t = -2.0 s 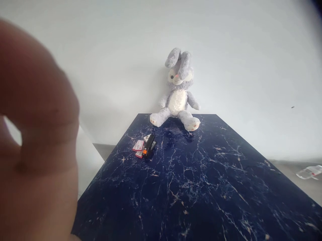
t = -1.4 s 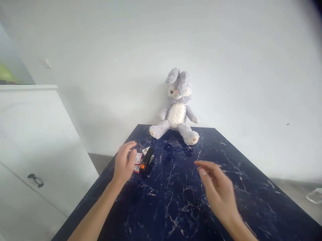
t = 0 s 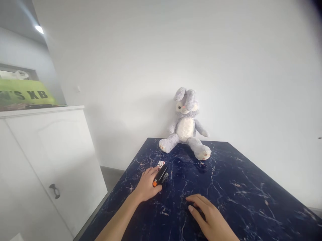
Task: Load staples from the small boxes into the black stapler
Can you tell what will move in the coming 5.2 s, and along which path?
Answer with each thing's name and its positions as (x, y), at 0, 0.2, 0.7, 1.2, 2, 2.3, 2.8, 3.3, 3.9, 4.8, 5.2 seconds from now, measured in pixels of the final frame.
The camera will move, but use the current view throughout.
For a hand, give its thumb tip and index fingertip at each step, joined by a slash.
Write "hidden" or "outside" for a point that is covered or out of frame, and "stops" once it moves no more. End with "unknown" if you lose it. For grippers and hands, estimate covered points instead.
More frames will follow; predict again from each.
black stapler with orange button: (160, 175) (181, 201) (188, 208) (188, 208) (205, 219) (200, 215) (199, 203) (197, 204) (209, 199) stops
red and white staple box with staple picture: hidden hidden (169, 194) (169, 194) (169, 194) (169, 194) (169, 194) (169, 192) (189, 213) (203, 207) (199, 214)
small red-bordered white box: (151, 179) (152, 184) (155, 198) (156, 197) (156, 193) stops
white box with staple remover picture: (160, 164) (160, 164) (160, 168) (201, 200) (217, 209) (223, 213) (223, 214) (247, 224) stops
left hand: (162, 189)/(165, 173) (178, 209)/(183, 196) (158, 189)/(165, 189) (169, 196)/(172, 188) (195, 226)/(195, 196) (182, 229)/(196, 202) (179, 204)/(185, 200) (164, 194)/(171, 183) (181, 200)/(181, 210) (189, 217)/(190, 197) (190, 216)/(193, 208)
right hand: (191, 206)/(185, 199) (198, 193)/(193, 185) (162, 175)/(158, 166) (202, 203)/(196, 201) (211, 222)/(199, 209) (210, 218)/(211, 215) (206, 219)/(211, 216) (223, 212)/(223, 214) (203, 223)/(197, 198) (199, 207)/(200, 197) (198, 213)/(197, 199)

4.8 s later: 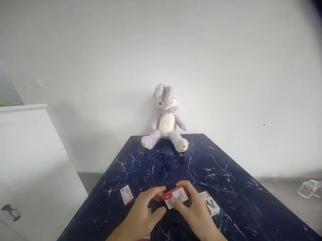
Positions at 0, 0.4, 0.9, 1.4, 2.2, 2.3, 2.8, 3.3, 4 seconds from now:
red and white staple box with staple picture: (176, 197) (172, 203) (160, 196) (159, 199) (158, 200) (159, 204) (159, 200) (157, 196) (160, 196)
left hand: (163, 209)/(165, 190) (165, 208)/(168, 199) (149, 190)/(154, 187) (148, 193)/(153, 188) (149, 190)/(154, 192) (150, 191)/(155, 194) (150, 190)/(153, 186) (148, 186)/(150, 183) (150, 187)/(152, 187)
right hand: (172, 198)/(174, 188) (170, 204)/(171, 190) (175, 193)/(172, 192) (173, 205)/(169, 202) (170, 212)/(165, 210) (169, 219)/(167, 217) (176, 220)/(173, 216) (174, 211)/(170, 205) (175, 207)/(173, 211)

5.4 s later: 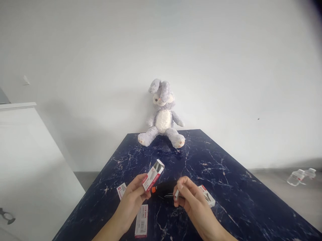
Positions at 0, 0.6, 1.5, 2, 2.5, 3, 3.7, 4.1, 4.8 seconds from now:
red and white staple box with staple picture: (153, 175) (162, 186) (162, 188) (164, 203) (163, 205) (167, 204) (165, 194) (161, 205) (161, 216)
strip of metal staples: (177, 195) (173, 199) (174, 198) (174, 211) (176, 215) (177, 206) (180, 198) (180, 217) (186, 186)
left hand: (148, 183)/(150, 176) (157, 190)/(158, 185) (157, 192)/(159, 187) (160, 221)/(160, 181) (159, 222)/(160, 187) (165, 220)/(164, 183) (158, 196)/(162, 187) (156, 207)/(162, 188) (154, 194)/(159, 186)
right hand: (180, 183)/(177, 188) (176, 191)/(173, 173) (175, 191)/(170, 173) (171, 199)/(166, 185) (172, 196)/(165, 189) (171, 189)/(166, 189) (175, 182)/(172, 195) (171, 199)/(172, 214) (187, 187)/(183, 184)

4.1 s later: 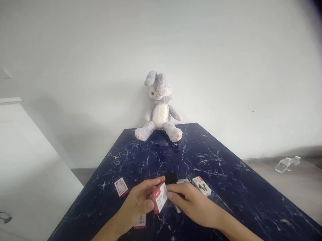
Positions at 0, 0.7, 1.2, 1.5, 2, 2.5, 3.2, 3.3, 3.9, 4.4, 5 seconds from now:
red and white staple box with staple picture: (159, 197) (159, 207) (159, 207) (159, 207) (159, 207) (159, 207) (159, 207) (159, 207) (159, 207) (161, 214) (162, 205)
white box with staple remover picture: (202, 186) hidden hidden hidden hidden (190, 174) (181, 166) stops
strip of metal staples: (178, 208) (184, 178) (183, 181) (182, 182) (182, 182) (183, 182) hidden hidden hidden hidden hidden
left hand: (154, 200)/(160, 181) (152, 187)/(157, 179) (153, 187)/(157, 177) (153, 188)/(157, 177) (153, 187)/(157, 177) (153, 189)/(156, 175) (155, 190)/(156, 179) (155, 190)/(156, 178) (163, 202)/(164, 181) (162, 240)/(166, 201) (163, 231)/(162, 180)
right hand: (169, 191)/(170, 206) (184, 179)/(181, 176) (185, 180)/(181, 180) (184, 181)/(180, 181) (184, 182)/(180, 180) (192, 181)/(191, 166) (184, 192)/(184, 193) (185, 196)/(181, 191) (178, 184)/(174, 170) (174, 197)/(173, 168) (178, 204)/(171, 172)

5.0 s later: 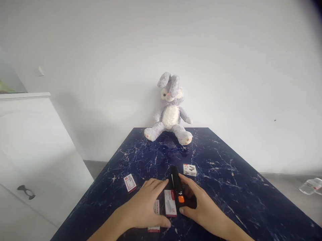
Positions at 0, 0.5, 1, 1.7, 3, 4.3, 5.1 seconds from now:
red and white staple box with barcode: (154, 216) (166, 196) (172, 206) (172, 206) hidden hidden hidden
small red-bordered white box: (130, 183) (130, 183) (143, 189) (168, 200) (174, 196) (170, 194) (169, 195)
white box with staple remover picture: (190, 170) (190, 170) (189, 170) (186, 172) (186, 178) (189, 196) (166, 176)
left hand: (170, 231)/(170, 181) (168, 216)/(170, 179) (144, 178)/(146, 166) (175, 224)/(174, 184) (178, 216)/(176, 179) (170, 215)/(168, 177) (154, 177)/(156, 168)
right hand: (186, 207)/(180, 174) (185, 207)/(179, 174) (194, 180)/(189, 172) (195, 180)/(189, 170) (190, 186)/(185, 179) (194, 206)/(187, 191) (166, 165)/(165, 164)

